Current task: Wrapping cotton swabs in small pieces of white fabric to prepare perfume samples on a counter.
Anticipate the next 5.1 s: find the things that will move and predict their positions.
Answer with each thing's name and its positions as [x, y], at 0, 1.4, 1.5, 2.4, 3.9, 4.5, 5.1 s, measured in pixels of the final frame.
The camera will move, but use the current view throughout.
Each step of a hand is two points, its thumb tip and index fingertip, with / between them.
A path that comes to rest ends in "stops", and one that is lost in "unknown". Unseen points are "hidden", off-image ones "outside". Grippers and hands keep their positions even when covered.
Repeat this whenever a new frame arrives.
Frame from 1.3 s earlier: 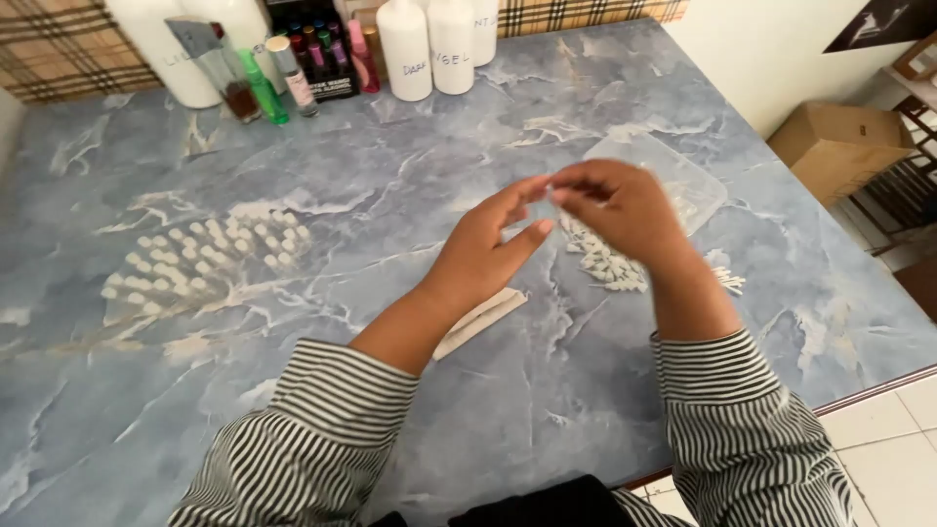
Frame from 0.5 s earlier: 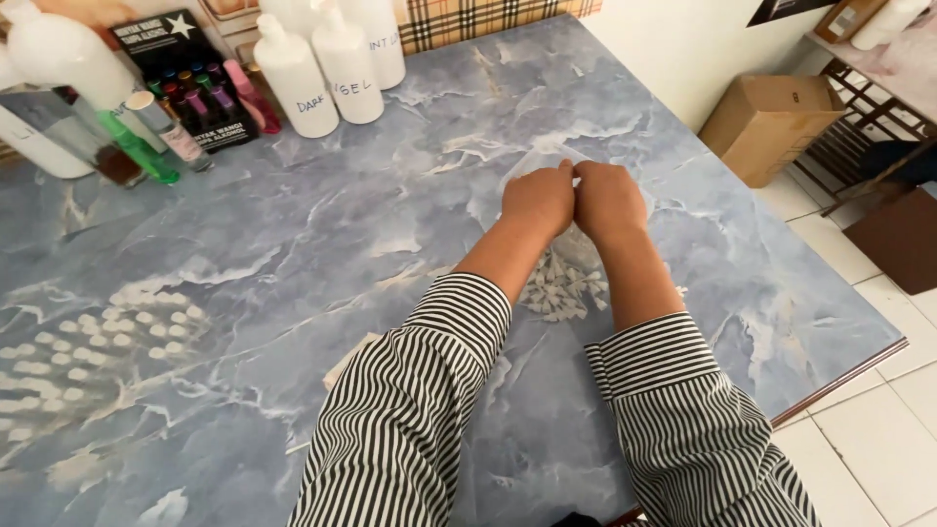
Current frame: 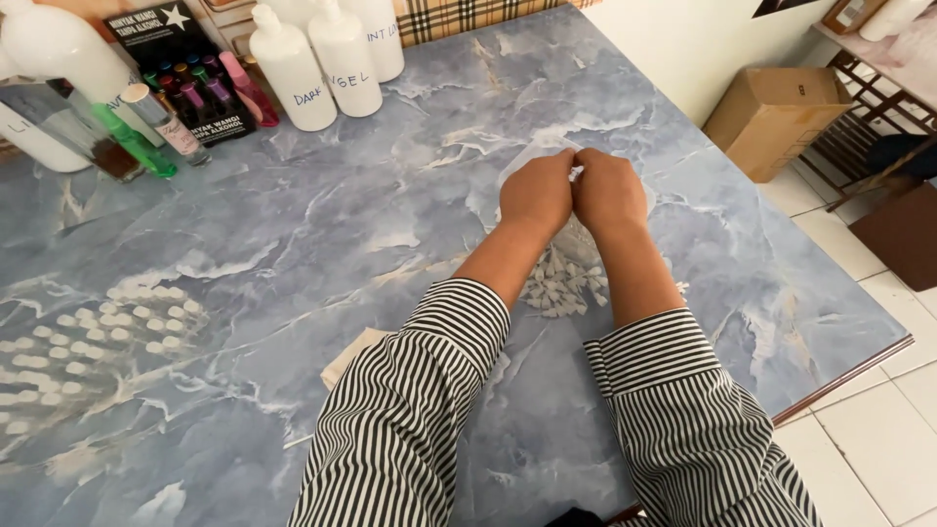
small clear vial: [575, 173] [336, 328] [334, 327] [322, 339] [295, 334] [321, 326] [336, 310]
left hand: [567, 171]/[572, 162] [333, 350]/[322, 310] [335, 348]/[321, 308] [332, 349]/[317, 311] [313, 339]/[294, 302] [330, 345]/[306, 304] [322, 348]/[295, 304]
right hand: [577, 186]/[574, 171] [348, 332]/[331, 314] [347, 330]/[330, 312] [342, 335]/[336, 319] [317, 430]/[319, 417] [341, 335]/[334, 307] [358, 307]/[354, 294]

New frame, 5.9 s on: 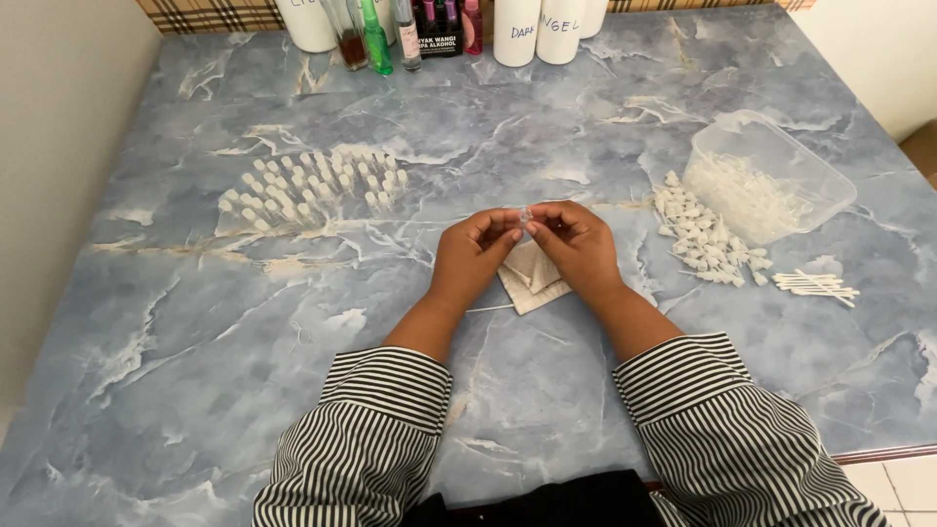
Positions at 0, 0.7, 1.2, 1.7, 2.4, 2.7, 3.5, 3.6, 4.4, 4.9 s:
left hand: [525, 233]/[524, 212] [518, 231]/[517, 209] [513, 228]/[505, 195] [516, 236]/[510, 203] [523, 238]/[522, 213] [522, 238]/[523, 213] [522, 238]/[521, 202] [522, 236]/[521, 199] [521, 228]/[517, 199] [523, 236]/[524, 203]

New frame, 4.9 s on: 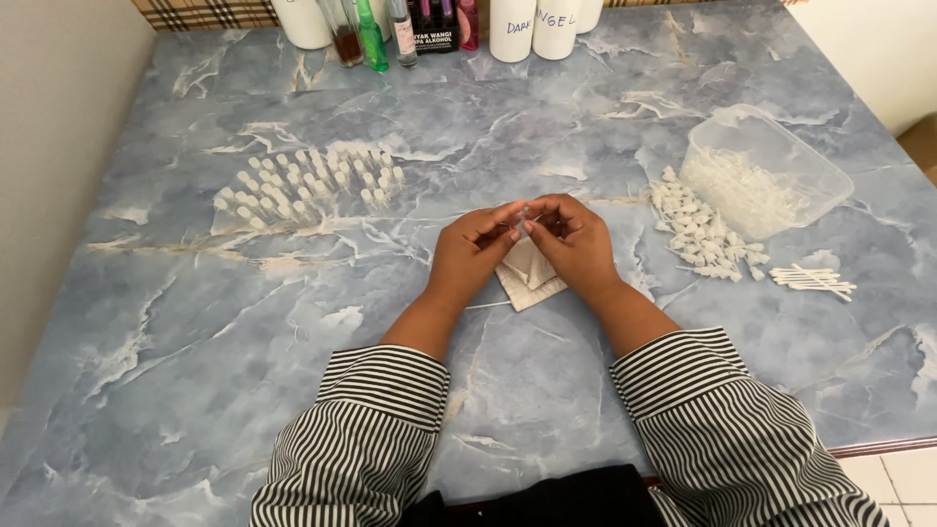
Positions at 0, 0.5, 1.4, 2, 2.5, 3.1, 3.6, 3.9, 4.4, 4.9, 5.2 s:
small white cloth: [529, 275] [529, 275] [550, 219] [526, 246] [529, 250] [534, 254] [545, 243] stops
left hand: [519, 233]/[520, 200] [515, 228]/[510, 192] [517, 225]/[508, 203] [513, 232]/[511, 206] [513, 231]/[508, 206] [509, 229]/[513, 207] [521, 229]/[517, 208] [523, 229]/[519, 207] [504, 219]/[498, 199] [518, 227]/[512, 205] [513, 224]/[507, 203]
right hand: [525, 223]/[529, 204] [536, 212]/[538, 197] [567, 211]/[582, 210] [530, 217]/[528, 222] [525, 223]/[529, 212] [525, 227]/[525, 206] [527, 228]/[532, 209] stops

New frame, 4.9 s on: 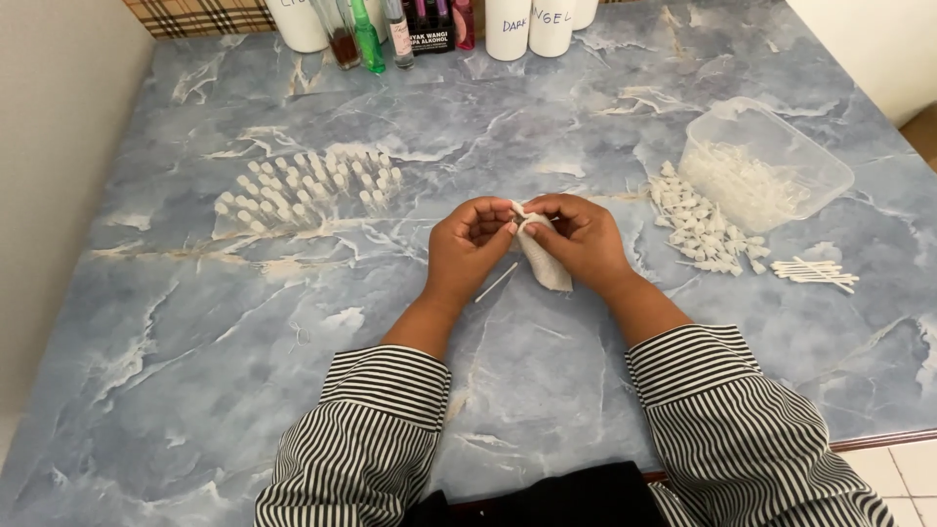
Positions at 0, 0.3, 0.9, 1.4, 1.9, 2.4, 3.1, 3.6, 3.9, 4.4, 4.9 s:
left hand: [514, 226]/[508, 204] [510, 223]/[503, 203] [510, 225]/[504, 206] [515, 229]/[509, 209] [525, 233]/[523, 223] [503, 221]/[499, 209] [522, 229]/[515, 216] [523, 230]/[513, 210] stops

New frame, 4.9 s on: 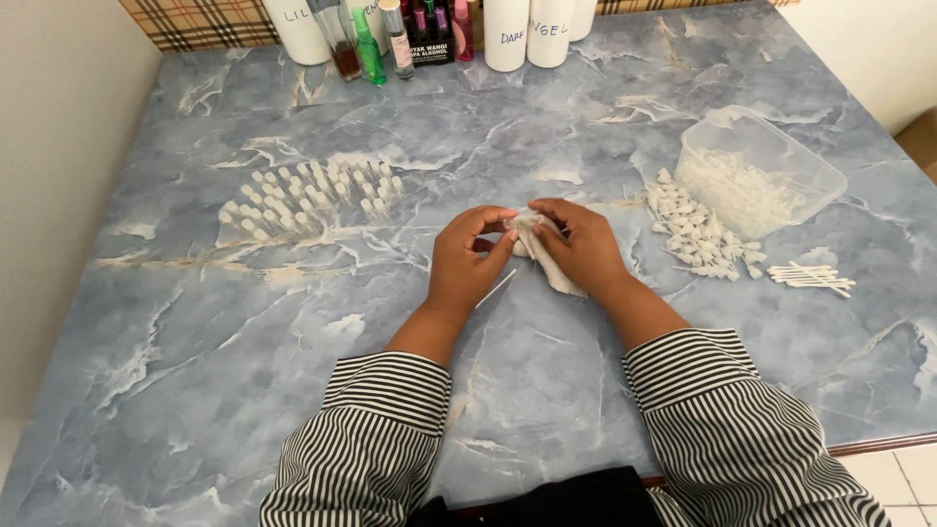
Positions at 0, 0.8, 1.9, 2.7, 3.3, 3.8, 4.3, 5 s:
small clear vial: [509, 224] [506, 225] [490, 219] [486, 222] [497, 227] stops
white cotton swab: [496, 288] [496, 288] [521, 215] [518, 214] [513, 224] stops
left hand: [515, 233]/[512, 214] [509, 235]/[511, 214] [499, 227]/[499, 209] [499, 227]/[493, 210] [508, 237]/[504, 216] stops
right hand: [537, 224]/[531, 202] [518, 262]/[516, 254] [542, 213]/[548, 216] [546, 210]/[548, 216] [537, 216]/[535, 221] [530, 227]/[533, 225] stops

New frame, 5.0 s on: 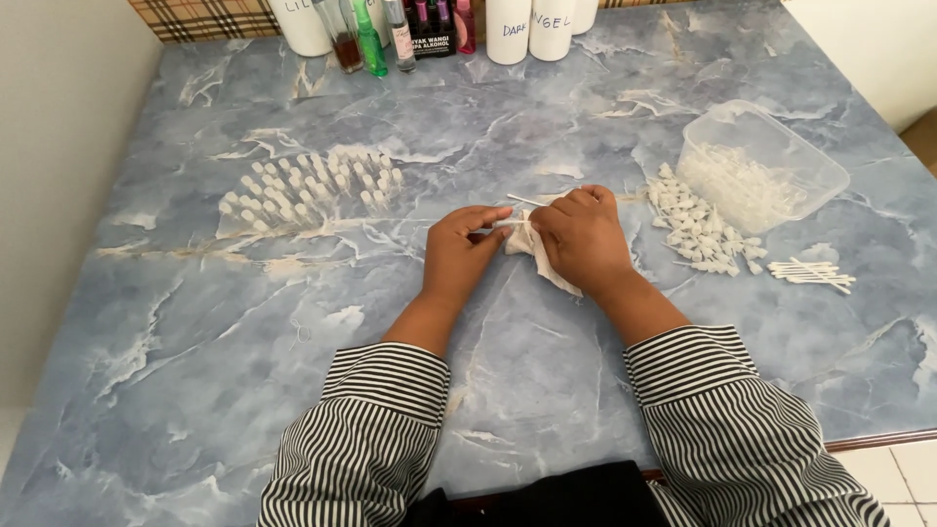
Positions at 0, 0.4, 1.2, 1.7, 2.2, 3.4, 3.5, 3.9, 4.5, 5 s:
white cotton swab: [515, 222] [518, 220] [522, 217] [528, 215] [525, 243] [532, 224] stops
left hand: [513, 231]/[510, 208] [514, 234]/[510, 210] [515, 232]/[512, 206] [498, 214]/[496, 199] [505, 221]/[500, 206] [506, 240]/[502, 204] [504, 235]/[497, 198] [496, 216]/[493, 184] [659, 207]/[671, 177] [664, 234]/[665, 208]
right hand: [536, 221]/[537, 224] [540, 218]/[541, 223] [548, 208]/[547, 220] [551, 221]/[554, 217] [540, 246]/[537, 240] [550, 226]/[548, 221] [555, 221]/[554, 217] [558, 212]/[558, 209] [679, 180]/[681, 173] [685, 218]/[672, 218]

